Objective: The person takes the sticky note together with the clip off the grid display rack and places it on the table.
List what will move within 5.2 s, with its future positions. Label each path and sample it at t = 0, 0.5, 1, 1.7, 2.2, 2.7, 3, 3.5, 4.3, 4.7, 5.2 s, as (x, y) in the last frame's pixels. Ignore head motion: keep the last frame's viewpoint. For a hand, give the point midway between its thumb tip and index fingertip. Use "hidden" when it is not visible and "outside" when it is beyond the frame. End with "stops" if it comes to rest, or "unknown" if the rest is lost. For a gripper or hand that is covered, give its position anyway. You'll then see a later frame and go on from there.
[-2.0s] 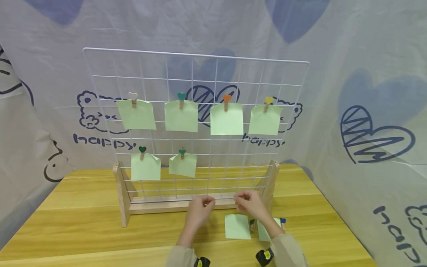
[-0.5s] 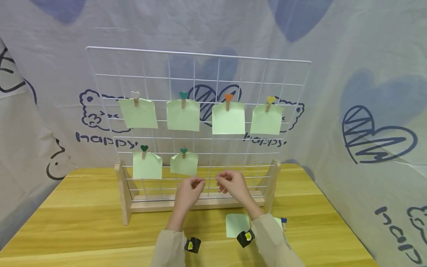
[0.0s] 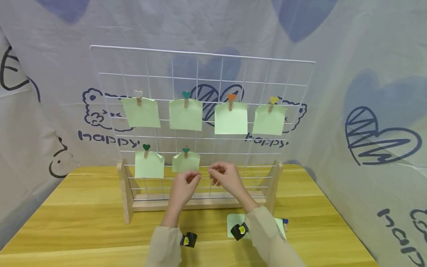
left hand: (200, 173) (191, 168) (185, 166) (181, 167) (179, 167) (182, 168) (182, 167) (182, 166) (179, 166) stops
right hand: (208, 168) (199, 160) (192, 153) (188, 146) (187, 145) (186, 146) (186, 146) (185, 146) (185, 150) stops

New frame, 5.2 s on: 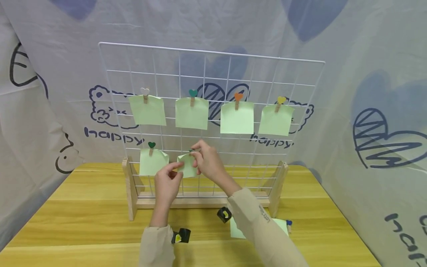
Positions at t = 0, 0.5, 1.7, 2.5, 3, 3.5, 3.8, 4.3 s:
light green sticky note: (187, 165) (190, 167) (192, 172) (194, 177) (195, 183) (195, 187) (196, 191) (200, 200)
teal heart clip: (191, 152) (195, 153) (203, 161) (210, 172) (213, 180) (214, 188) (215, 192) (217, 198)
left hand: (182, 166) (183, 168) (183, 174) (184, 180) (186, 185) (186, 189) (187, 193) (191, 200)
right hand: (191, 150) (195, 151) (204, 157) (210, 168) (212, 176) (214, 183) (215, 185) (216, 191)

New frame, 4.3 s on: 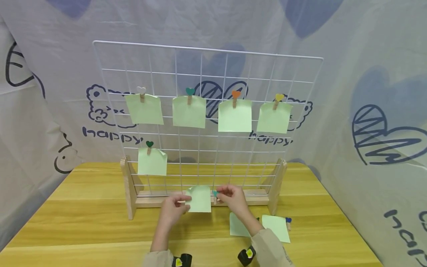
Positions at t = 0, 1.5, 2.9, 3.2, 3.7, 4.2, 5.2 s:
light green sticky note: (199, 199) (209, 218) (208, 221) stops
teal heart clip: (216, 197) (225, 218) stops
left hand: (190, 199) (201, 214) (201, 213) (200, 210) (199, 207) (196, 199) (189, 186)
right hand: (215, 190) (223, 209) (222, 210) (221, 207) (217, 202) (213, 196) (206, 181)

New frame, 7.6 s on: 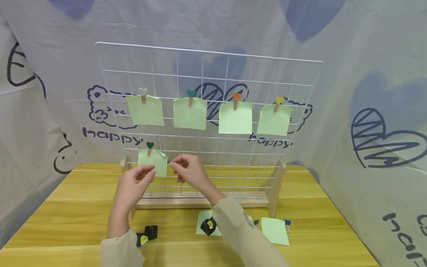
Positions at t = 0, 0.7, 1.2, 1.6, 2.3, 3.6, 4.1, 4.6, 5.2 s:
left hand: (156, 167) (142, 162) (138, 159) (140, 158) (141, 162) stops
right hand: (171, 163) (161, 159) (154, 151) (153, 146) (150, 140) (151, 146) stops

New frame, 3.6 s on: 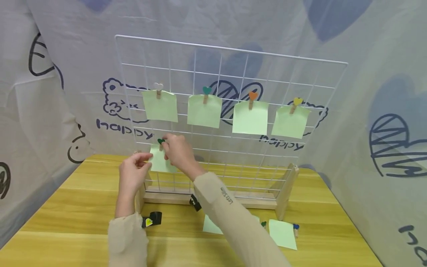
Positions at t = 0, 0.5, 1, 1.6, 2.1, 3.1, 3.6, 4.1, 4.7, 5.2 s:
light green sticky note with folded corner: (161, 159) (160, 159) (160, 159) (160, 159) (162, 160) (166, 165) (171, 173) (176, 181) (179, 191) (180, 197)
dark green heart clip: (161, 143) (160, 144) (160, 144) (162, 142) (166, 140) (172, 154) (182, 163) (191, 173) (196, 182) (198, 189)
left hand: (153, 158) (155, 158) (154, 158) (153, 159) (153, 161) (156, 165) (160, 173) (165, 180) (168, 189) (169, 194)
right hand: (163, 142) (164, 142) (163, 143) (164, 141) (168, 139) (175, 150) (186, 160) (194, 168) (198, 178) (200, 185)

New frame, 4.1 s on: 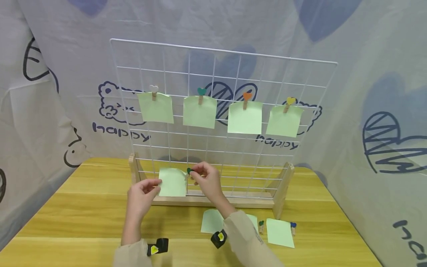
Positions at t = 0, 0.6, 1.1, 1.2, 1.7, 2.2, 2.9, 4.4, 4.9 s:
light green sticky note with folded corner: (173, 182) (176, 192) (177, 198) (177, 200) (180, 205) (182, 210) (182, 218) (183, 222) (183, 222)
dark green heart clip: (188, 174) (193, 183) (196, 190) (195, 192) (197, 201) (199, 208) (199, 218) stops
left hand: (162, 182) (165, 191) (167, 196) (167, 197) (170, 202) (171, 205) (173, 212) (172, 206) (170, 194)
right hand: (191, 169) (195, 179) (197, 186) (198, 187) (199, 196) (200, 203) (200, 210) (198, 209) (194, 201)

